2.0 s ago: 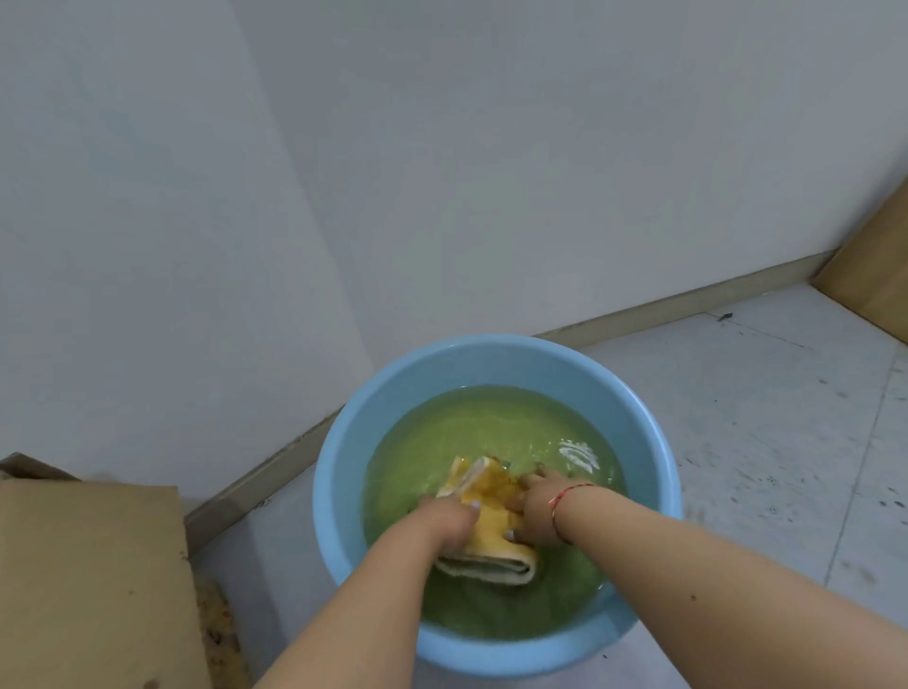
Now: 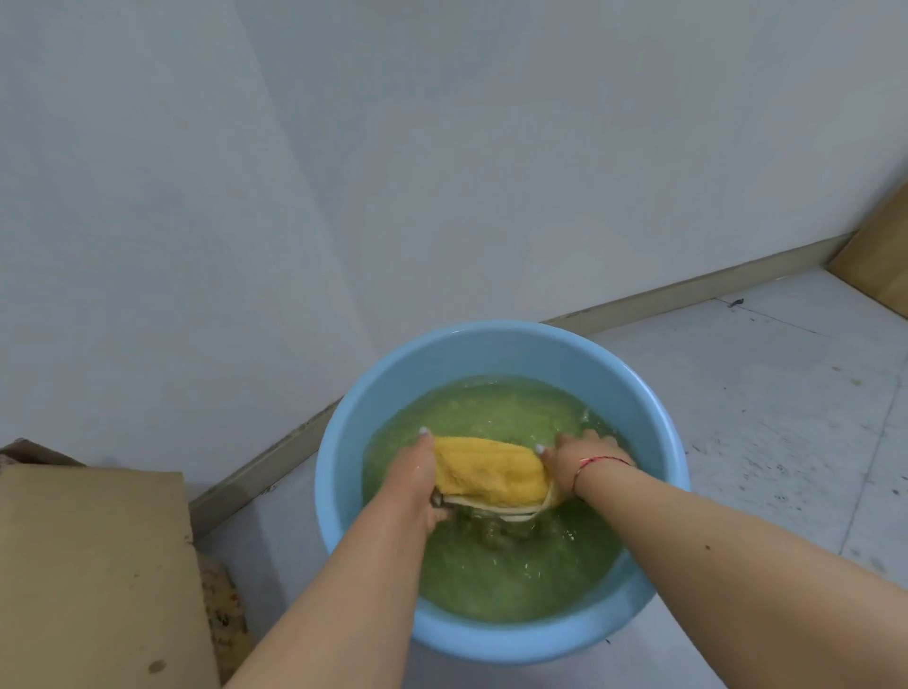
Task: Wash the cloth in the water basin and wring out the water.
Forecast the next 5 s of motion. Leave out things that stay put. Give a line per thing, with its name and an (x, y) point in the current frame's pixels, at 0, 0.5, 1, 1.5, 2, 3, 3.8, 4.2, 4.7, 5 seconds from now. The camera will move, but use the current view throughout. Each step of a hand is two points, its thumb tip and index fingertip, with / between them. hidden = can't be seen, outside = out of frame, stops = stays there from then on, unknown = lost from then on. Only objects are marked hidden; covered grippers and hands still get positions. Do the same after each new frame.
yellow cloth with white trim: (490, 476) (410, 461) (489, 461) (482, 423) (492, 390) (480, 446) (501, 429) (497, 435) (515, 412) (490, 415)
right hand: (541, 446)/(559, 443) (375, 456)/(415, 473) (525, 421)/(523, 426) (465, 402)/(474, 398) (474, 447)/(464, 376) (499, 431)/(472, 407) (527, 473)/(541, 458) (518, 432)/(496, 404) (511, 441)/(503, 457) (504, 451)/(502, 426)

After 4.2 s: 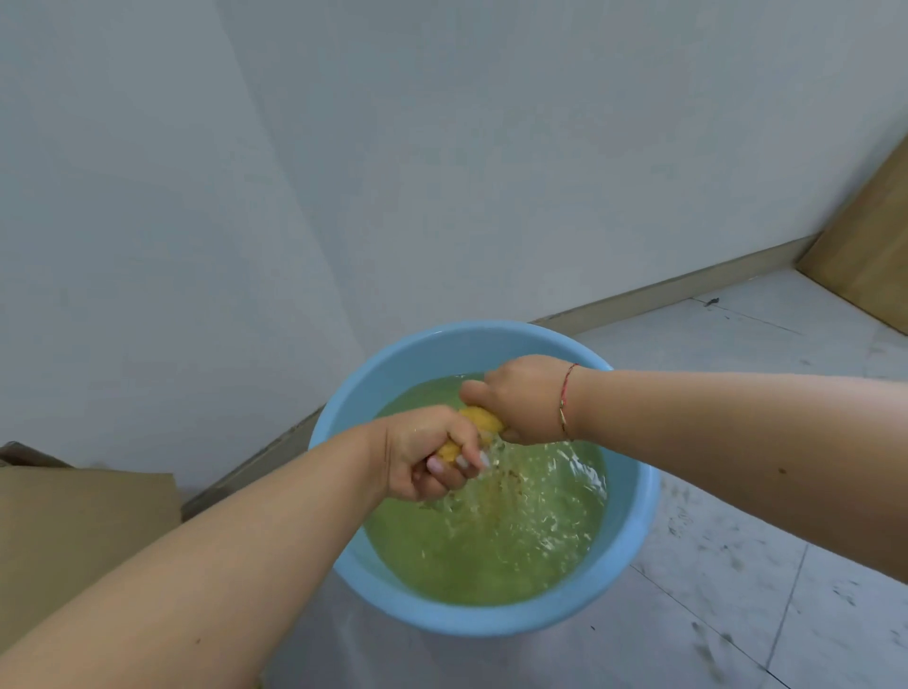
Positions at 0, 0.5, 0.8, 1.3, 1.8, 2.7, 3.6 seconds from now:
yellow cloth with white trim: (477, 425) (492, 401) (469, 406) (474, 407) (465, 374) (501, 191) hidden
left hand: (472, 470)/(464, 447) (446, 440)/(479, 361) (436, 403)/(446, 394) (462, 457)/(455, 428) (461, 361)/(460, 366) (456, 147)/(444, 124) unknown
right hand: (497, 422)/(476, 397) (487, 426)/(482, 444) (483, 439)/(481, 416) (483, 401)/(463, 374) (482, 414)/(485, 358) (571, 97)/(538, 122) unknown

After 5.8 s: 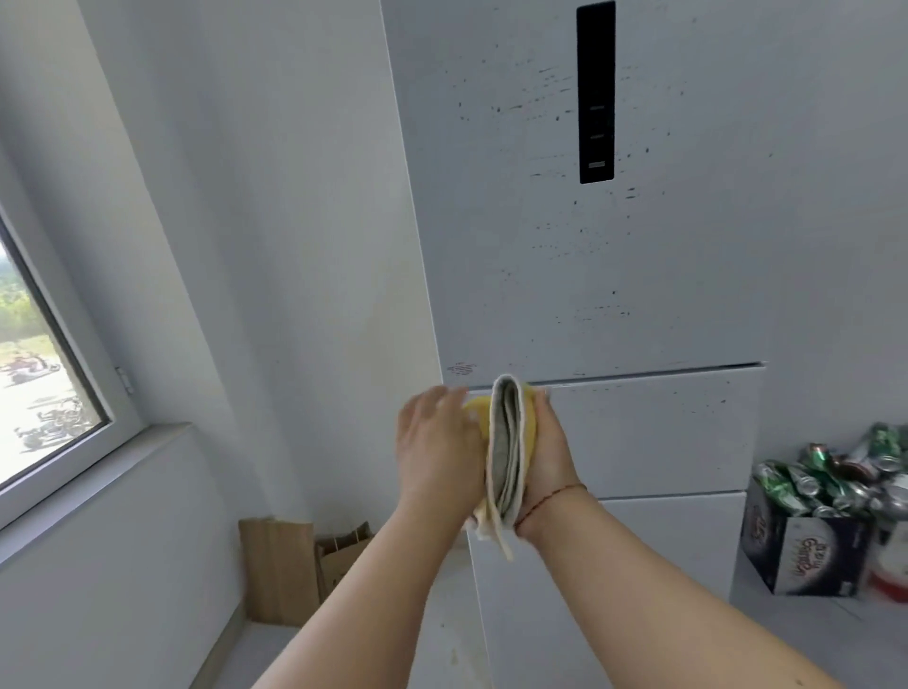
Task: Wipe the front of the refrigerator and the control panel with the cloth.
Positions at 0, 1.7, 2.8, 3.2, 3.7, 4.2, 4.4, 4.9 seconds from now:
yellow cloth with white trim: (502, 452) hidden outside outside outside outside (438, 13) outside

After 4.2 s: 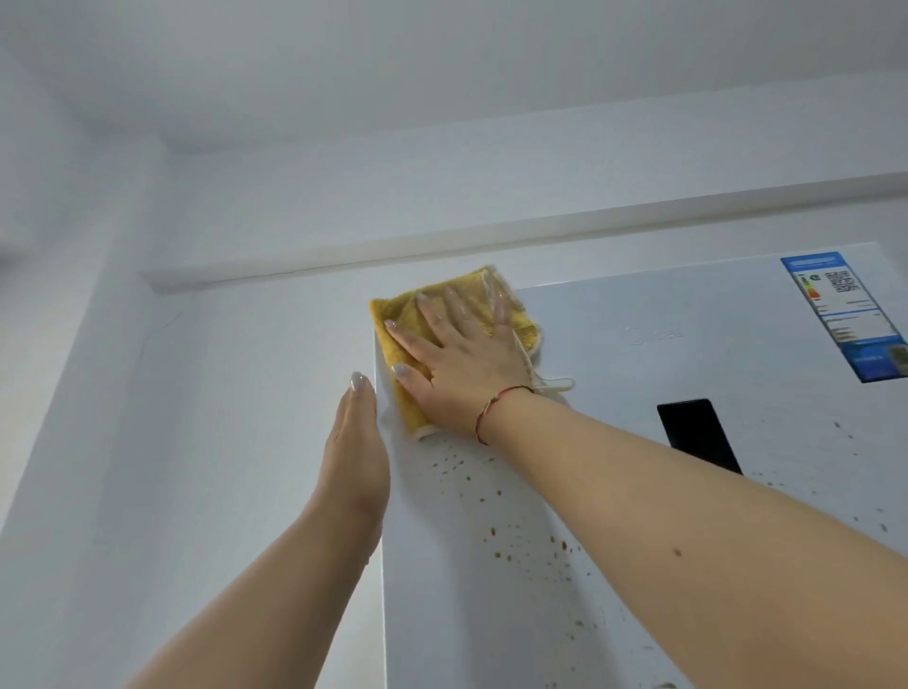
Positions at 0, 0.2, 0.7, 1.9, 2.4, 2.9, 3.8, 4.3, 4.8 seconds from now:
yellow cloth with white trim: (451, 345) (463, 407) (556, 348) (454, 430) (783, 441) (597, 409) (759, 379) outside (823, 341)
left hand: (356, 372)/(389, 376) (348, 373)/(380, 364) (374, 358)/(399, 346) (324, 391)/(344, 363) (509, 390)/(502, 362) (511, 381)/(477, 331) (516, 385)/(490, 339) unknown
right hand: (394, 361)/(386, 314) (425, 435)/(399, 387) (499, 347)/(499, 296) (394, 468)/(381, 405) (720, 449)/(705, 387) (552, 440)/(524, 380) (731, 393)/(700, 331) (882, 372)/outside (779, 341)/(774, 292)

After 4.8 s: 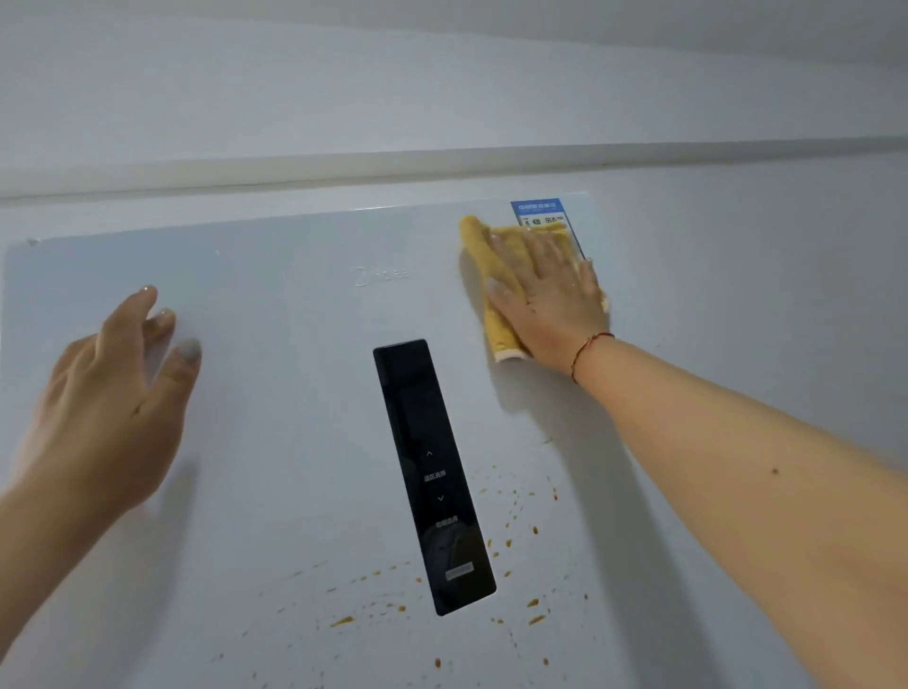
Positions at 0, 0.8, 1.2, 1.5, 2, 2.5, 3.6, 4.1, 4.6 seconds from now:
yellow cloth with white trim: (528, 281) (319, 494) (459, 433) (229, 481) (288, 627) (581, 497) (638, 509) (575, 445) (327, 643)
left hand: (178, 341)/(145, 279) (200, 362)/(206, 325) (185, 347)/(198, 314) (70, 326)/(122, 300) (187, 411)/(224, 437) (330, 421)/(339, 388) (398, 410)/(389, 386) (333, 398)/(353, 382) (195, 444)/(237, 415)
right hand: (491, 281)/(496, 234) (278, 545)/(264, 458) (394, 430)/(429, 361) (142, 511)/(170, 424) (255, 678)/(222, 605) (551, 492)/(561, 424) (600, 498)/(634, 460) (539, 441)/(556, 382) (249, 676)/(297, 560)

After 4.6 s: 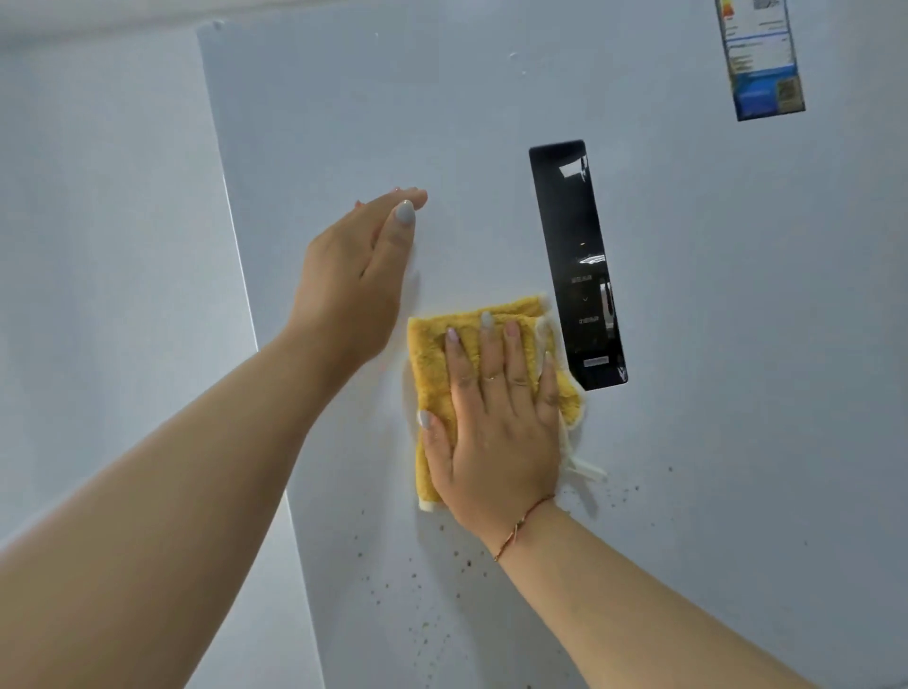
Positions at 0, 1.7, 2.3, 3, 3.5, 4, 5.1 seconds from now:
yellow cloth with white trim: (485, 393) (613, 599) (581, 670) (582, 681) outside outside (536, 532)
left hand: (397, 208)/(417, 196) (544, 502)/(536, 531) (429, 496)/(455, 542) (575, 550)/(572, 574) (839, 626)/(823, 607) (688, 531)/(729, 511) (338, 462)/(372, 420)
right hand: (429, 405)/(459, 332) (607, 510)/(571, 448) (766, 643)/(655, 589) (604, 512)/(549, 568) unknown

